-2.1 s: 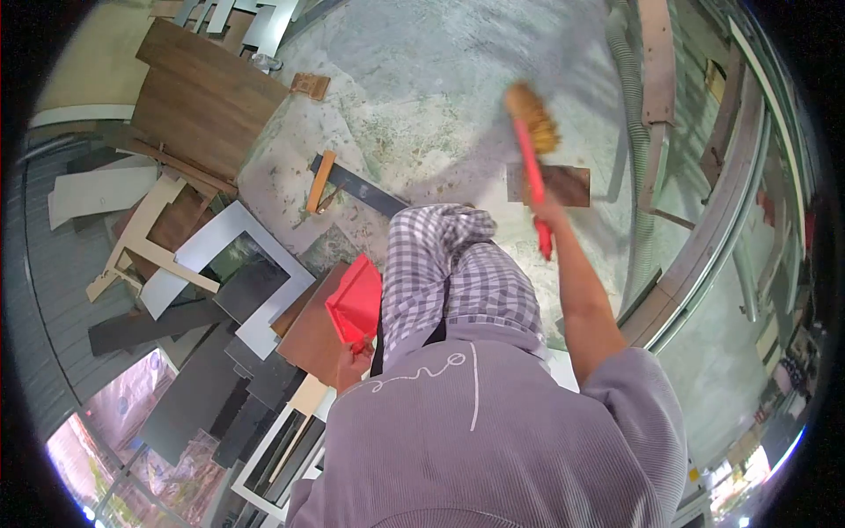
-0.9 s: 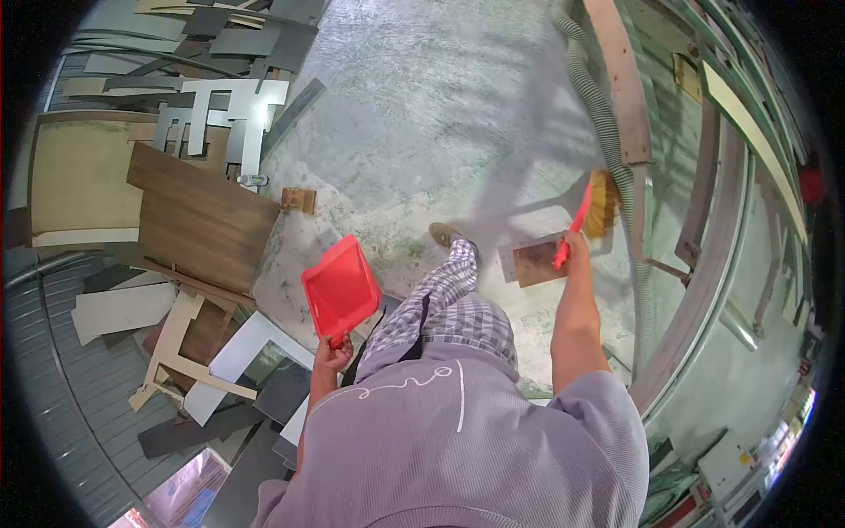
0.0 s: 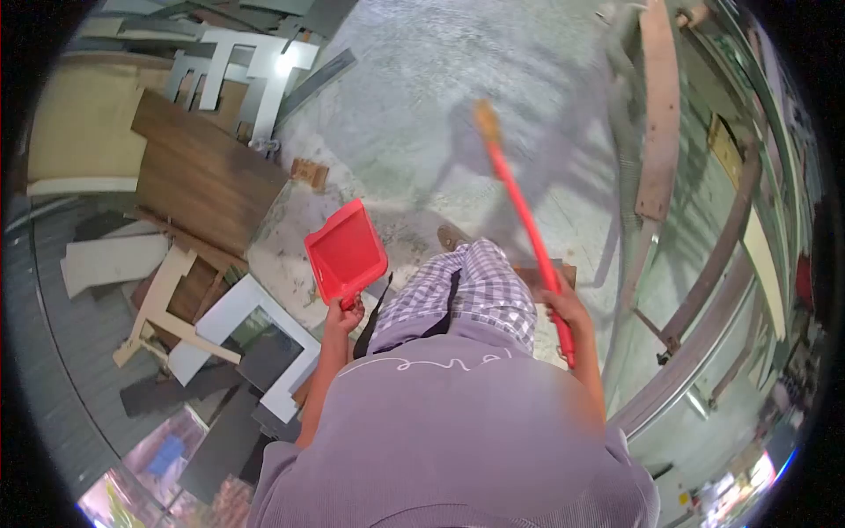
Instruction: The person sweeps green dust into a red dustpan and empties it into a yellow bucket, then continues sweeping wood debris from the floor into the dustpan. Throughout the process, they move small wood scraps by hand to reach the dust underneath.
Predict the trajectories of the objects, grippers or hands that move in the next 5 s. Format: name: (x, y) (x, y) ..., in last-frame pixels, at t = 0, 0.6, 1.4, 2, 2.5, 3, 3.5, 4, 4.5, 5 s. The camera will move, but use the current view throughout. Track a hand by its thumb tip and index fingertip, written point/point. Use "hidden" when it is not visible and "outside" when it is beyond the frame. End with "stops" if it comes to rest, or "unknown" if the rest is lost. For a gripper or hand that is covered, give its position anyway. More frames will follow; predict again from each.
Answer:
red-handled straw broom: (514, 193) (578, 121) (562, 49) (430, 51) (374, 56) (417, 66) (326, 103) outside (352, 30) (272, 63)
red plastic dustpan: (346, 253) (377, 260) (393, 239) (330, 184) (309, 184) (323, 210) (309, 192) (318, 184) (327, 174) (289, 170)
left hand: (342, 296)/(355, 292) (374, 302)/(379, 298) (400, 279)/(408, 274) (343, 223)/(355, 215) (321, 210)/(331, 201) (338, 233)/(347, 223) (325, 217)/(332, 209) (335, 208)/(343, 196) (356, 187)/(361, 178) (300, 152)/(314, 159)
right hand: (546, 295)/(550, 270) (563, 152)/(566, 147) (592, 108)/(592, 100) (467, 80)/(469, 76) (445, 43)/(445, 47) (446, 68)/(449, 70) (387, 78)/(383, 83) outside (376, 39)/(379, 36) (312, 28)/(303, 32)

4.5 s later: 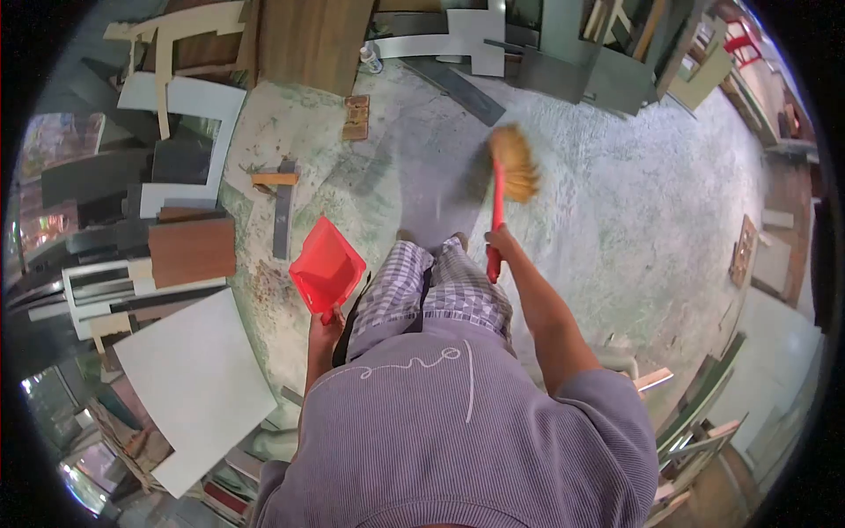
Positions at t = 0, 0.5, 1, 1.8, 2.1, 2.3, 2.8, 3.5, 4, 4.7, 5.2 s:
red-handled straw broom: (499, 195) (435, 126) (406, 110) (390, 143) (434, 157) (369, 162) (282, 202) (258, 84) (265, 77) (349, 88) (297, 100)
red plastic dustpan: (326, 268) (303, 276) (284, 225) (299, 247) (293, 247) (292, 259) (298, 292) (285, 234) (325, 232) (301, 211) (316, 236)
left hand: (325, 310)/(333, 307) (317, 297)/(320, 300) (296, 264)/(304, 258) (302, 275)/(310, 268) (303, 277)/(311, 268) (301, 288)/(310, 278) (314, 311)/(319, 301) (310, 256)/(316, 243) (342, 242)/(346, 235) (326, 239)/(332, 224) (339, 250)/(343, 238)
right hand: (487, 234)/(494, 229) (481, 182)/(480, 158) (472, 145)/(466, 124) (454, 180)/(457, 170) (463, 179)/(469, 175) (392, 172)/(399, 173) (317, 192)/(320, 189) (294, 69)/(298, 69) (303, 52)/(307, 54) (384, 78)/(386, 80) (348, 66)/(346, 69)

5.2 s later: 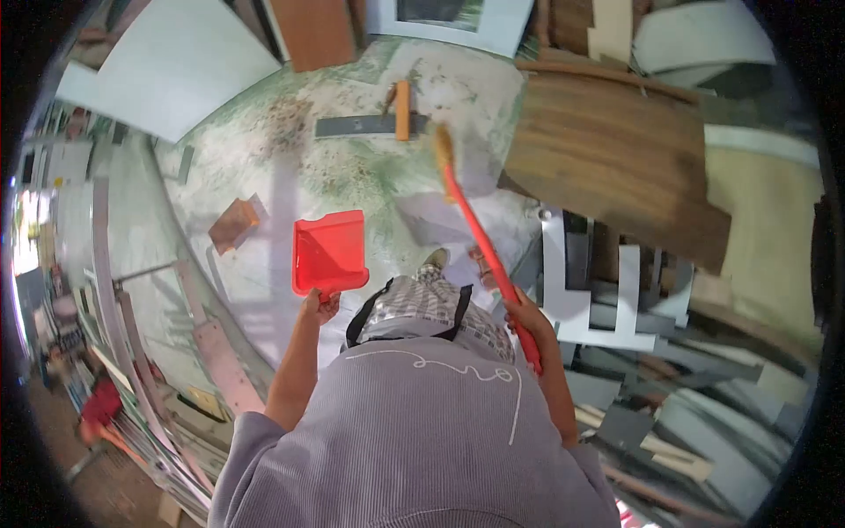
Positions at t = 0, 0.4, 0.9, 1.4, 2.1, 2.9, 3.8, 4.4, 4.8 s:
red-handled straw broom: (473, 227) (460, 226) (462, 206) (394, 92) (306, 117) (344, 94) (353, 134) (361, 145) (372, 148)
red plastic dustpan: (329, 253) (323, 270) (315, 272) (321, 182) (294, 204) (315, 136) (317, 170) (316, 163) (336, 153)
left hand: (320, 287)/(332, 287) (321, 304)/(334, 302) (315, 294)/(326, 293) (325, 210)/(339, 204) (320, 216)/(325, 204) (344, 148)/(347, 136) (341, 166)/(343, 160) (342, 164)/(345, 164) (351, 157)/(353, 160)
right hand: (503, 303)/(504, 287) (487, 267)/(486, 264) (486, 273)/(488, 263) (444, 138)/(447, 132) (349, 116)/(345, 117) (405, 52)/(403, 61) (426, 73)/(435, 75) (390, 118)/(405, 124) (393, 118)/(402, 120)

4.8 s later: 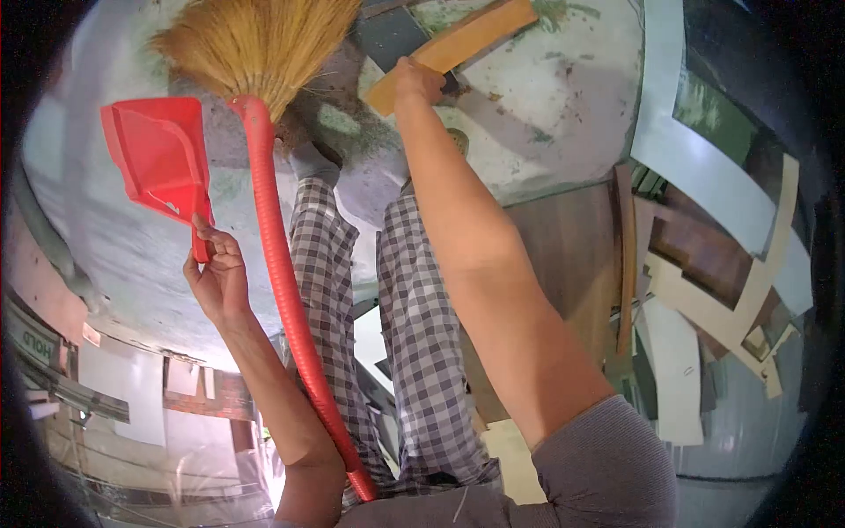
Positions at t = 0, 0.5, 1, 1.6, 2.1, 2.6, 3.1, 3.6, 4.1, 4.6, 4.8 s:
red-handled straw broom: (267, 198) (265, 201) (267, 194) (267, 192) (272, 195) (267, 186) (285, 180) (284, 186) (301, 229) outside (639, 494)
red plastic dustpan: (161, 158) (164, 158) (161, 150) (169, 147) (179, 132) (168, 136) (157, 131) (203, 114) (127, 214) (132, 465) hidden
orange wood strip: (452, 50) (503, 247) (461, 244) (461, 244) (461, 244) (461, 244) (461, 244) (461, 244) (461, 244) hidden hidden
dark gray plank: (393, 40) (393, 40) (393, 40) (393, 40) (393, 40) (395, 49) (558, 213) (478, 230) (492, 222) stops
wooden-handled knife: outside outside outside (482, 91) hidden hidden hidden hidden hidden hidden hidden
left hand: (192, 252)/(200, 215) (193, 246)/(197, 210) (194, 240)/(201, 207) (197, 241)/(205, 209) (203, 236)/(211, 202) (195, 243)/(202, 206) (184, 246)/(189, 204) (204, 240)/(209, 199) (192, 286)/(192, 245) (204, 480)/(204, 465) outside
right hand: (410, 63)/(420, 86) (510, 288)/(528, 272) (491, 154)/(514, 126) (501, 129)/(509, 114) (453, 158)/(493, 138) (425, 119)/(445, 65) (534, 341)/(559, 303) (420, 305)/(442, 298) (349, 341)/(351, 307) outside/(562, 507) (585, 522)/(600, 499)

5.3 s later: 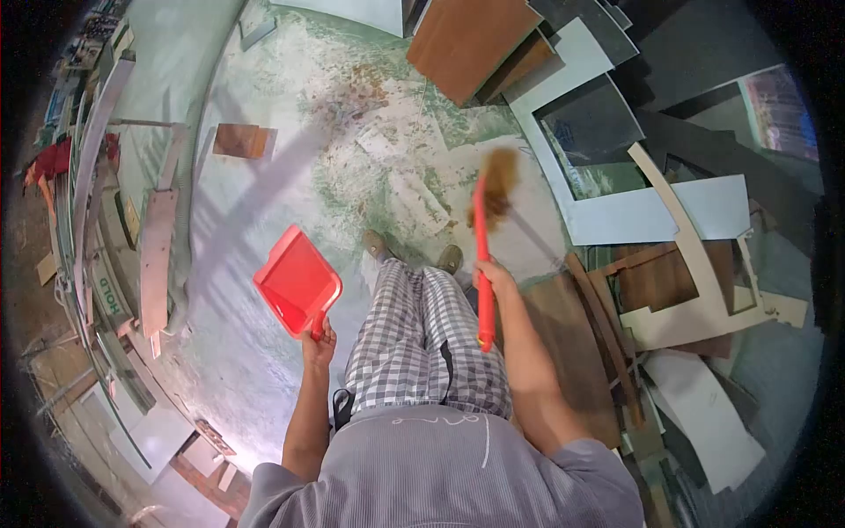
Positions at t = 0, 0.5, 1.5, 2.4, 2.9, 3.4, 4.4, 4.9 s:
red-handled straw broom: (482, 238) (507, 247) (409, 331) (420, 335) (512, 245) (526, 128) (447, 178) (416, 154)
red plastic dustpan: (297, 280) (298, 315) (237, 351) (239, 340) (265, 289) (300, 221) (429, 386) (439, 393)
left hand: (309, 324)/(320, 315) (319, 352)/(326, 341) (254, 378)/(258, 371) (254, 366)/(260, 360) (280, 323)/(288, 316) (324, 269)/(330, 257) (465, 390)/(467, 377) (480, 403)/(481, 389)
right hand: (474, 261)/(477, 259) (528, 320)/(531, 301) (415, 373)/(423, 369) (424, 369)/(430, 369) (525, 271)/(525, 275) (581, 175)/(574, 166) (500, 189)/(499, 183) (432, 151)/(442, 149)

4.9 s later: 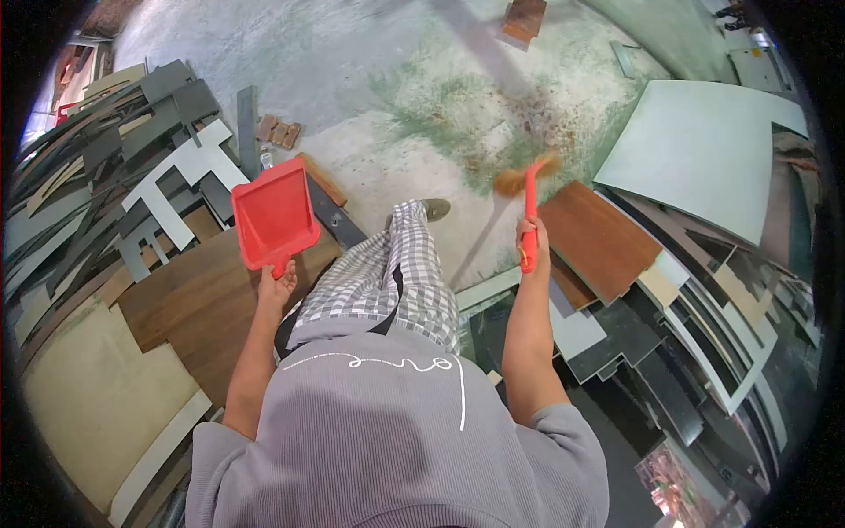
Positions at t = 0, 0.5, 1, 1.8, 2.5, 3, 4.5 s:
red-handled straw broom: (531, 201) (389, 186) (417, 168) (400, 187) (473, 165) (404, 228) (455, 196)
red plastic dustpan: (276, 215) (257, 245) (253, 257) (279, 224) (283, 219) (290, 248) (294, 247)
left hand: (272, 263)/(286, 261) (268, 283)/(281, 278) (266, 298)/(279, 292) (284, 264)/(295, 261) (284, 261)/(298, 258) (295, 276)/(309, 271) (307, 283)/(318, 275)
right hand: (532, 215)/(532, 223) (420, 247)/(421, 244) (448, 200)/(446, 200) (433, 253)/(436, 235) (495, 208)/(497, 201) (460, 278)/(457, 258) (507, 249)/(504, 227)

